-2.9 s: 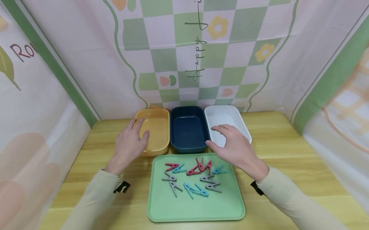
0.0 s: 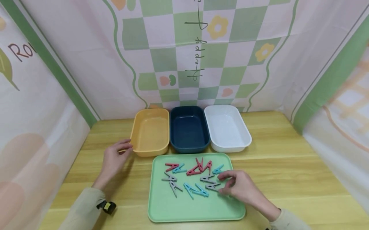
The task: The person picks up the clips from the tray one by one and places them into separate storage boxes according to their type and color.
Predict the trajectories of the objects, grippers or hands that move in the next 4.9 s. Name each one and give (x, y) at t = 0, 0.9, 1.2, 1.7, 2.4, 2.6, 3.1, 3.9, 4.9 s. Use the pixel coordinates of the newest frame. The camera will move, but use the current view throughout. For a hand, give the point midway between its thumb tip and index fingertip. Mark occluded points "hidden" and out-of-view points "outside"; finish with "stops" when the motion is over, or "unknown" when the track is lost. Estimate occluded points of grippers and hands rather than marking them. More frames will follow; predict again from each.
gray clothespin: (212, 187) (212, 187) (212, 187) (213, 185) (211, 170) (207, 163) (194, 148) (170, 133) (154, 130)
right hand: (225, 186) (225, 187) (225, 187) (226, 185) (225, 169) (221, 161) (208, 146) (183, 132) (167, 128)

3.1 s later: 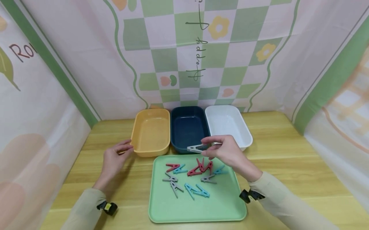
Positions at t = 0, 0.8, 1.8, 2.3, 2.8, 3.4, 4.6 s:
gray clothespin: (195, 148) (171, 133) (155, 130) (150, 130) (148, 132) (146, 134) (150, 141)
right hand: (209, 147) (184, 132) (167, 128) (162, 129) (160, 129) (158, 131) (177, 138)

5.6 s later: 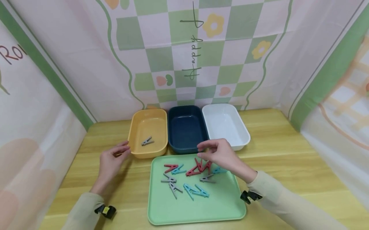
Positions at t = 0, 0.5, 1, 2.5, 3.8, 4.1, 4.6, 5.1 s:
gray clothespin: (206, 180) (206, 180) (206, 180) (206, 179) (205, 173) (202, 167) (193, 155) (177, 142)
right hand: (206, 151) (213, 162) (216, 174) (219, 181) (219, 173) (215, 166) (206, 154) (190, 141)

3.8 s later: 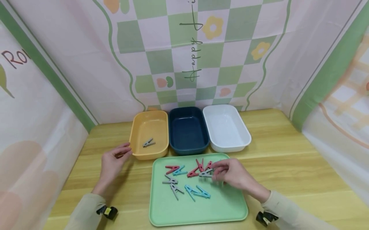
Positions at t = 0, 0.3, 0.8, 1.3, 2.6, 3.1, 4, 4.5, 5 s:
gray clothespin: (206, 174) (203, 167) (194, 156) (178, 144) (151, 130) (148, 129) (146, 132) (144, 133) (148, 135)
right hand: (220, 173) (216, 166) (207, 155) (190, 142) (163, 128) (159, 128) (156, 130) (154, 131) (157, 128)

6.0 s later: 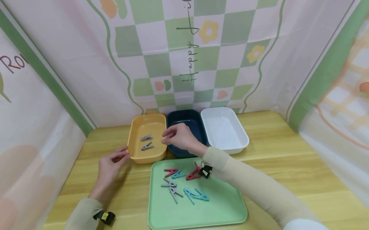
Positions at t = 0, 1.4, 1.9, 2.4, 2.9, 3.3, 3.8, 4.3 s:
right hand: (170, 139) (203, 161) (208, 170) (209, 182) (209, 190) (211, 194) (212, 198) (212, 197)

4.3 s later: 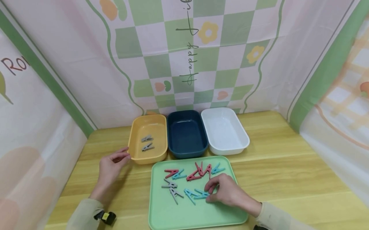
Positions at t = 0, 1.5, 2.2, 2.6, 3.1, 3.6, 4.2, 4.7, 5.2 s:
light blue clothespin: (203, 195) (202, 171) (197, 154) (191, 146) (184, 138) (181, 133) (180, 129) (180, 130) (181, 132)
right hand: (213, 197) (213, 173) (208, 157) (202, 149) (195, 141) (192, 135) (191, 130) (190, 131) (191, 133)

